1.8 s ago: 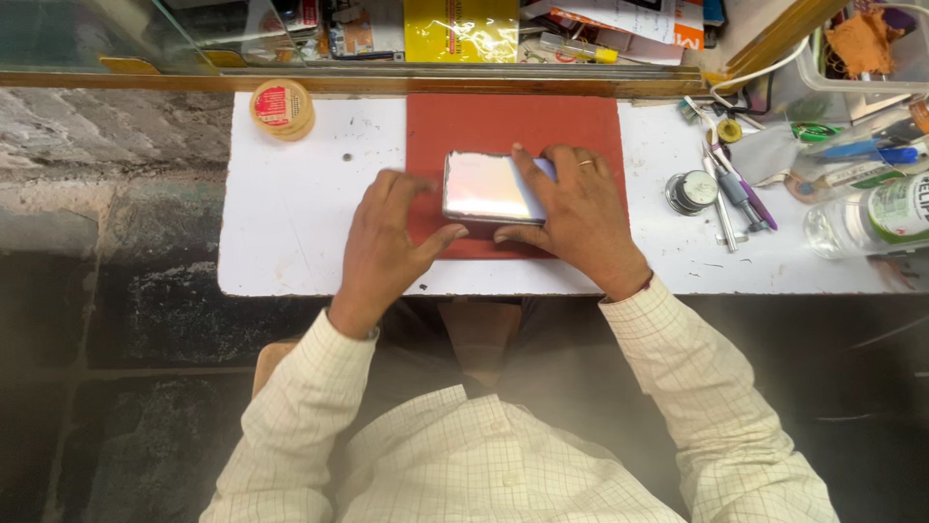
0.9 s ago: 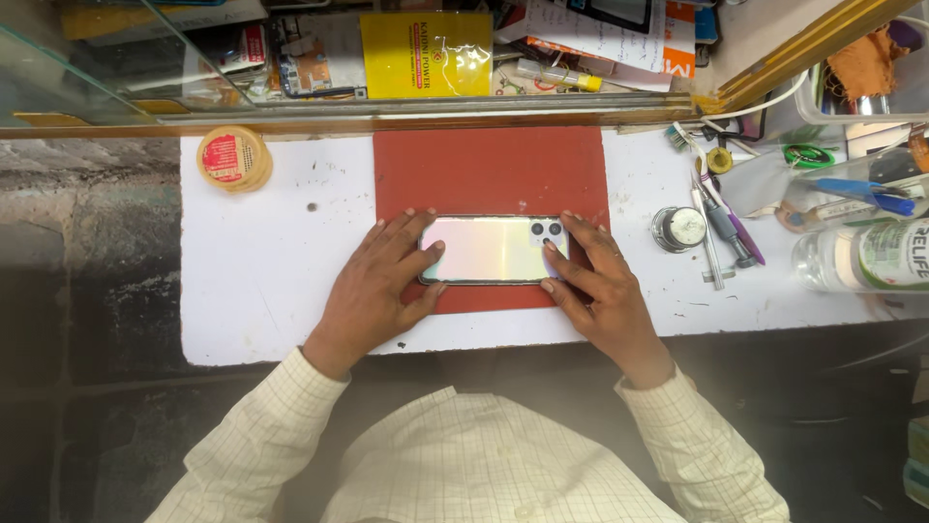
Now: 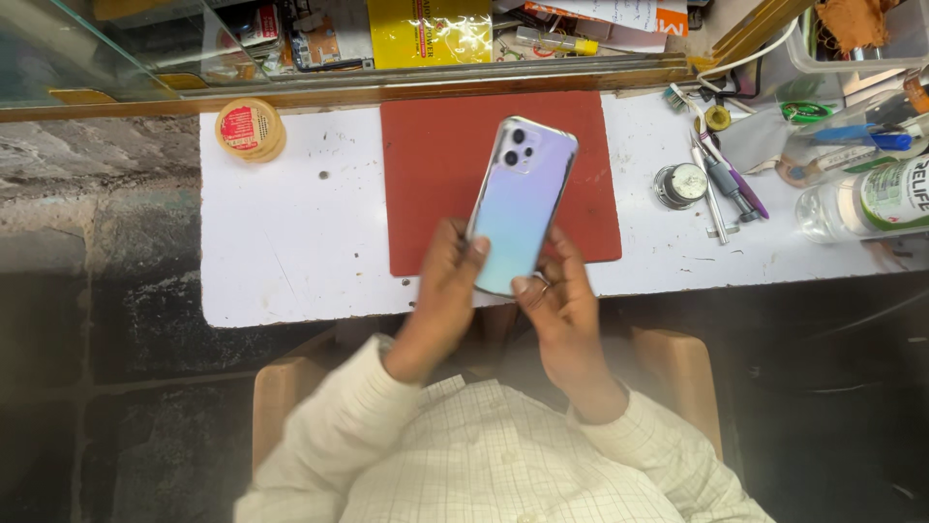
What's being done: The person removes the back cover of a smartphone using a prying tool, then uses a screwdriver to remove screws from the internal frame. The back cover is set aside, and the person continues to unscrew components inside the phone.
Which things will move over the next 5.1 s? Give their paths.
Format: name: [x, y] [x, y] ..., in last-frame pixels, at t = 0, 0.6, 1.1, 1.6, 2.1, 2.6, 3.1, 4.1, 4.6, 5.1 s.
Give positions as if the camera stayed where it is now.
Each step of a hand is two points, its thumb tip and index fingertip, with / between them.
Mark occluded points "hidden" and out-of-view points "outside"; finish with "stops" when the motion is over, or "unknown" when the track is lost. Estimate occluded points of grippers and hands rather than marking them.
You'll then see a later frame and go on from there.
smartphone body: [520, 206] [509, 174] [501, 155] [473, 165] [435, 237] [472, 223] [493, 210] [485, 213] [480, 212] [482, 204]
iridescent phone back cover: [520, 206] [507, 176] [498, 155] [473, 165] [435, 235] [472, 221] [493, 209] [485, 212] [480, 212] [482, 204]
thin metal prying blade: [723, 231] [723, 231] [723, 231] [723, 231] [723, 231] hidden hidden hidden [715, 256] [726, 286]
left hand: [482, 233]/[485, 238] [444, 172]/[424, 116] [465, 116]/[460, 74] [432, 160]/[415, 116] [395, 267]/[368, 254] [429, 275]/[410, 195] [445, 255]/[428, 178] [436, 256]/[422, 185] [443, 258]/[420, 188] [429, 217]/[400, 170]
right hand: [522, 283]/[542, 227] [562, 197]/[557, 156] [525, 207]/[534, 174] [521, 188]/[530, 140] [475, 269]/[456, 208] [680, 170]/[691, 154] [741, 205]/[754, 194] [723, 246]/[725, 224] [690, 292]/[735, 261] [738, 290]/[742, 296]

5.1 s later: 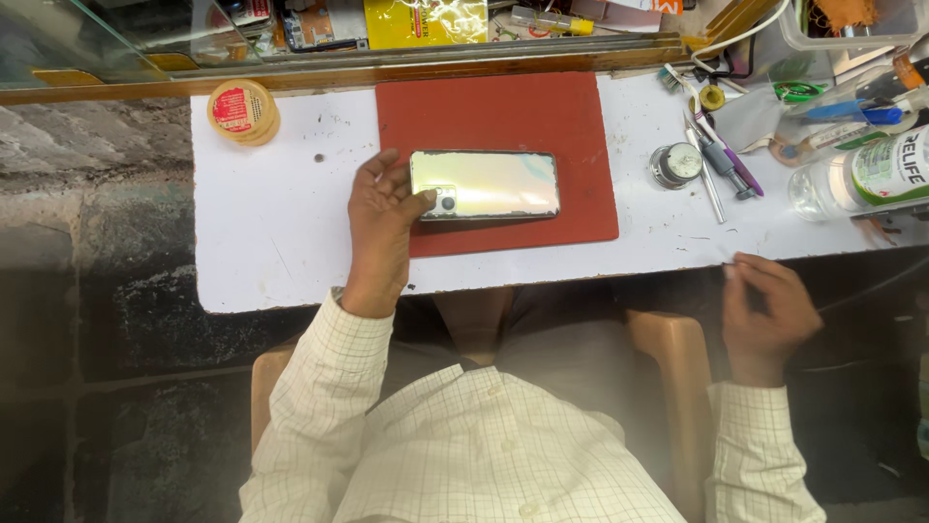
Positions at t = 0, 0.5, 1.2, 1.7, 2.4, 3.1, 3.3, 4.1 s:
smartphone body: [483, 185] [506, 177] [503, 165] [487, 180] [498, 165] stops
iridescent phone back cover: [483, 185] [505, 178] [504, 170] [501, 169] [498, 167] [487, 169] [484, 169] [493, 169]
thin metal prying blade: [724, 256] [600, 172] [566, 201] [543, 220] [564, 154] [442, 118] stops
left hand: [431, 196]/[401, 151] [450, 151]/[449, 134] [460, 168]/[453, 148] [345, 132]/[399, 98] [449, 153]/[450, 135] stops
right hand: [735, 266]/[738, 271] [599, 190]/[606, 165] [577, 180]/[580, 172] [547, 210]/[552, 222] [570, 159]/[576, 145] [464, 115]/[454, 99] [461, 117]/[452, 104] [459, 112]/[446, 103]

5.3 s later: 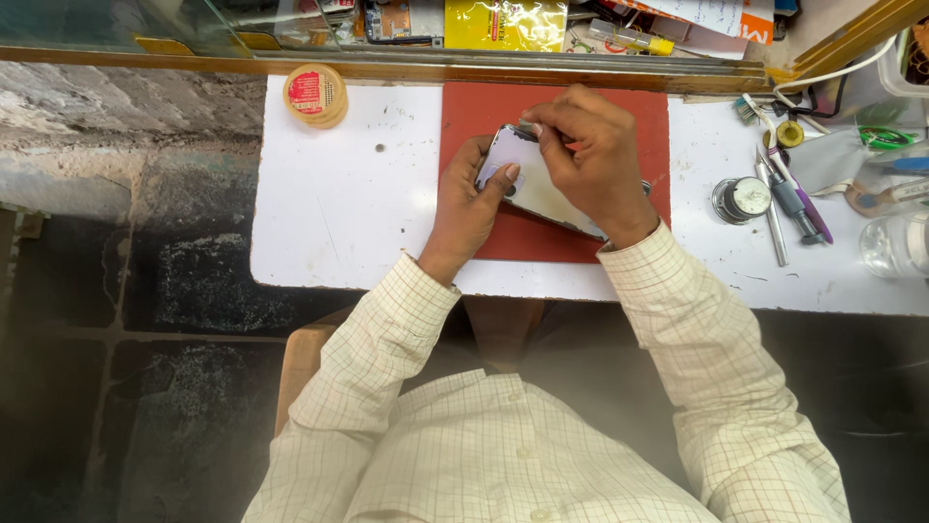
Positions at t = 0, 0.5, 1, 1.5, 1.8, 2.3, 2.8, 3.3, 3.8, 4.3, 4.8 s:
smartphone body: [555, 182] [555, 185] [560, 185] [558, 185] [562, 184] [562, 184] [562, 183] [558, 182] [585, 184] [590, 162] [581, 153]
iridescent phone back cover: [550, 185] [553, 187] [558, 186] [558, 185] [562, 184] [562, 185] [562, 185] [558, 183] [590, 191] [591, 166] [581, 155]
thin metal prying blade: [527, 131] [527, 131] [566, 143] [597, 151] [617, 159] [663, 179] [667, 184] [655, 185] [667, 147] [675, 138] [673, 145]
left hand: [516, 166]/[512, 144] [519, 171]/[510, 120] [517, 170]/[509, 125] [519, 170]/[510, 124] [521, 170]/[509, 123] [519, 170]/[509, 121] [516, 169]/[504, 121] [522, 167]/[507, 129] [624, 177]/[627, 146] [619, 149]/[622, 120] [601, 134]/[602, 108]
right hand: [545, 123]/[529, 113] [541, 129]/[528, 119] [570, 141]/[565, 133] [602, 150]/[597, 142] [627, 158]/[619, 151] [669, 180]/[664, 169] [661, 188]/[664, 181] [648, 194]/[655, 179] [668, 157]/[674, 139] [685, 134]/[686, 115] [681, 141]/[678, 129]

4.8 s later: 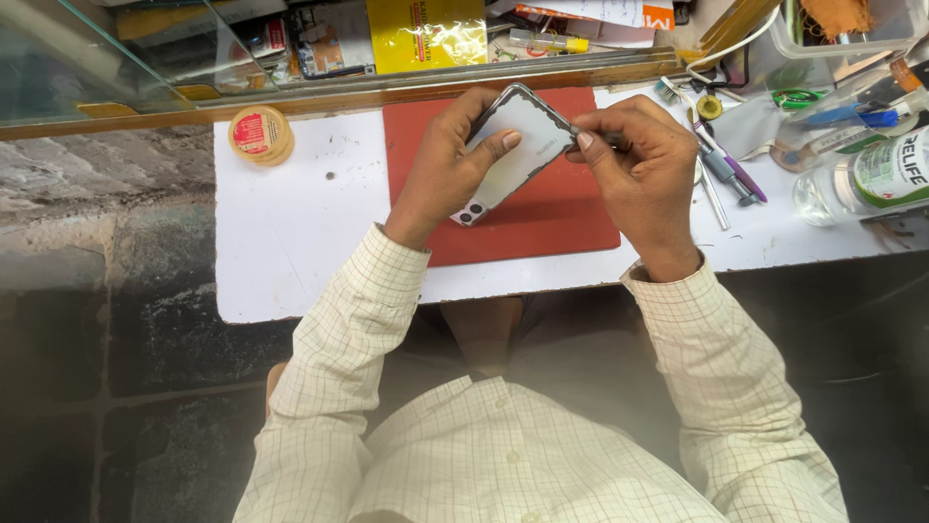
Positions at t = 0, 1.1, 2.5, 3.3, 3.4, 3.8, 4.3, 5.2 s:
smartphone body: [504, 155] [488, 146] [482, 140] [482, 141] [483, 141] [482, 138] [479, 140] [475, 134]
iridescent phone back cover: [504, 157] [487, 149] [482, 143] [483, 145] [482, 143] [481, 139] [477, 141] [474, 135]
thin metal prying blade: [575, 135] [501, 86] [503, 113] [504, 122] [504, 122] [505, 124] [507, 130] [517, 149]
left hand: [517, 136]/[514, 112] [485, 130]/[490, 80] [483, 128]/[477, 65] [488, 141]/[483, 80] [492, 149]/[487, 89] [494, 146]/[485, 95] [492, 148]/[488, 99] [494, 157]/[479, 94]
right hand: [581, 130]/[576, 120] [505, 92]/[499, 70] [504, 114]/[496, 94] [505, 121]/[498, 105] [506, 122]/[499, 105] [508, 124]/[501, 109] [513, 131]/[502, 119] [526, 152]/[511, 141]

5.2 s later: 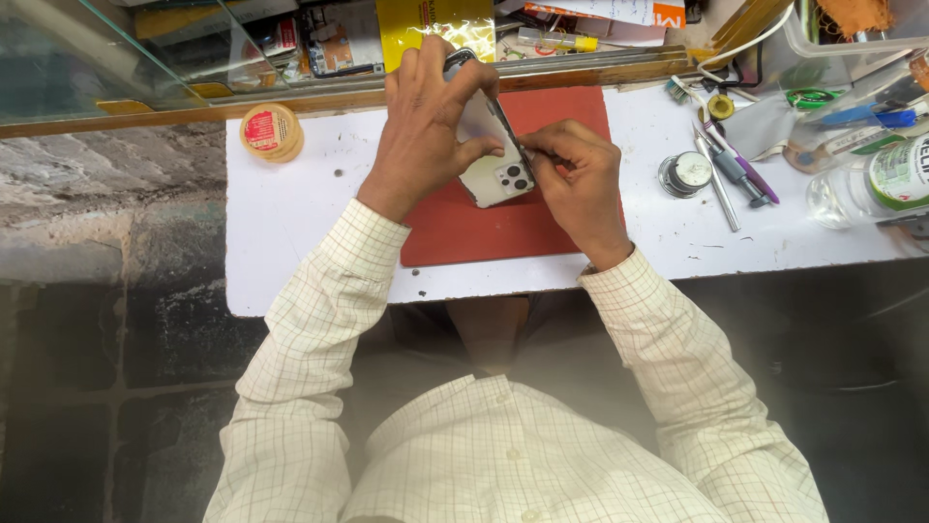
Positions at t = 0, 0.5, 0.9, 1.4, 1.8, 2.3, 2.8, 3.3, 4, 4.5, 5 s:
smartphone body: [483, 132] [486, 135] [481, 135] [485, 165] [479, 163] [479, 166] [481, 159] [489, 171] [494, 189] [485, 190] [485, 190]
iridescent phone back cover: [482, 134] [486, 137] [483, 137] [487, 167] [480, 165] [481, 165] [484, 158] [491, 169] [493, 184] [351, 189] [323, 192]
thin metal prying blade: [525, 148] [535, 163] [545, 172] [560, 160] [560, 154] [558, 164] [551, 184] [569, 193] [576, 190] [592, 193] [675, 154]
left hand: [502, 156]/[488, 93] [502, 156]/[484, 91] [495, 146]/[464, 83] [494, 159]/[438, 126] [487, 157]/[434, 126] [489, 156]/[437, 124] [487, 149]/[434, 117] [501, 176]/[442, 133] [499, 224]/[464, 156] [382, 219]/[312, 184] [357, 208]/[288, 186]
right hand: [534, 152]/[520, 140] [546, 168]/[535, 160] [546, 174]/[539, 165] [562, 161]/[557, 150] [563, 157]/[556, 145] [558, 164]/[555, 152] [551, 188]/[547, 179] [554, 193]/[555, 182] [565, 186]/[560, 180] [570, 185]/[564, 178] [653, 148]/[662, 139]

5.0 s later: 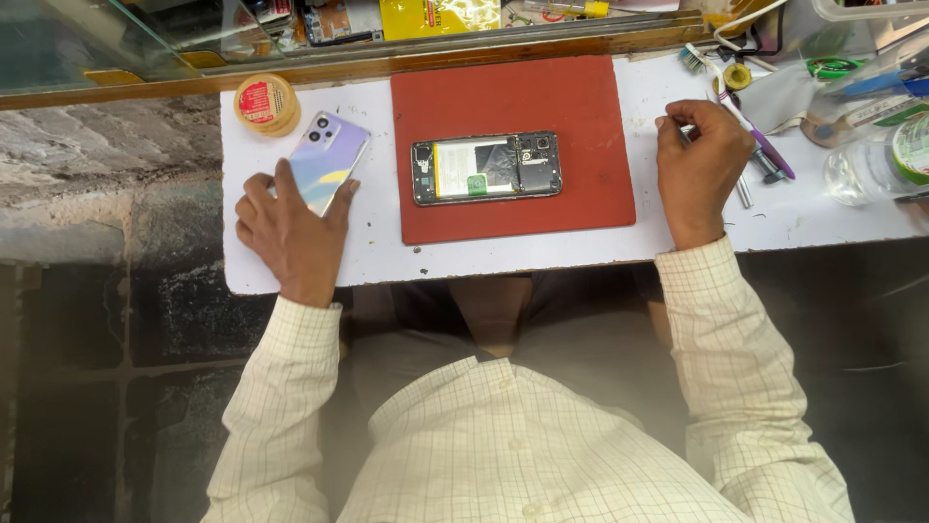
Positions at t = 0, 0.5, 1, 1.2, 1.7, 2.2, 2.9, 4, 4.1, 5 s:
smartphone body: [486, 169] [486, 169] [486, 169] [486, 169] [486, 169] [486, 169] [486, 169] [502, 162] [502, 164] [517, 187]
thin metal prying blade: [685, 128] [682, 140] [681, 134] hidden hidden hidden [660, 124] stops
left hand: [354, 190]/[282, 169] [443, 211]/[410, 149] [447, 212]/[417, 140] [448, 211]/[419, 142] [339, 194]/[288, 163] [372, 223]/[319, 179] [447, 222]/[399, 149] [448, 177]/[436, 123] [446, 171]/[438, 131] [464, 242]/[445, 168]
right hand: [662, 122]/[671, 112] [669, 141]/[674, 131] [675, 145]/[678, 122] [671, 139]/[669, 122] [678, 120]/[675, 112] [654, 121]/[652, 113] [584, 193]/[587, 164] [565, 170]/[584, 123] [568, 170]/[586, 124] [526, 235]/[493, 152]

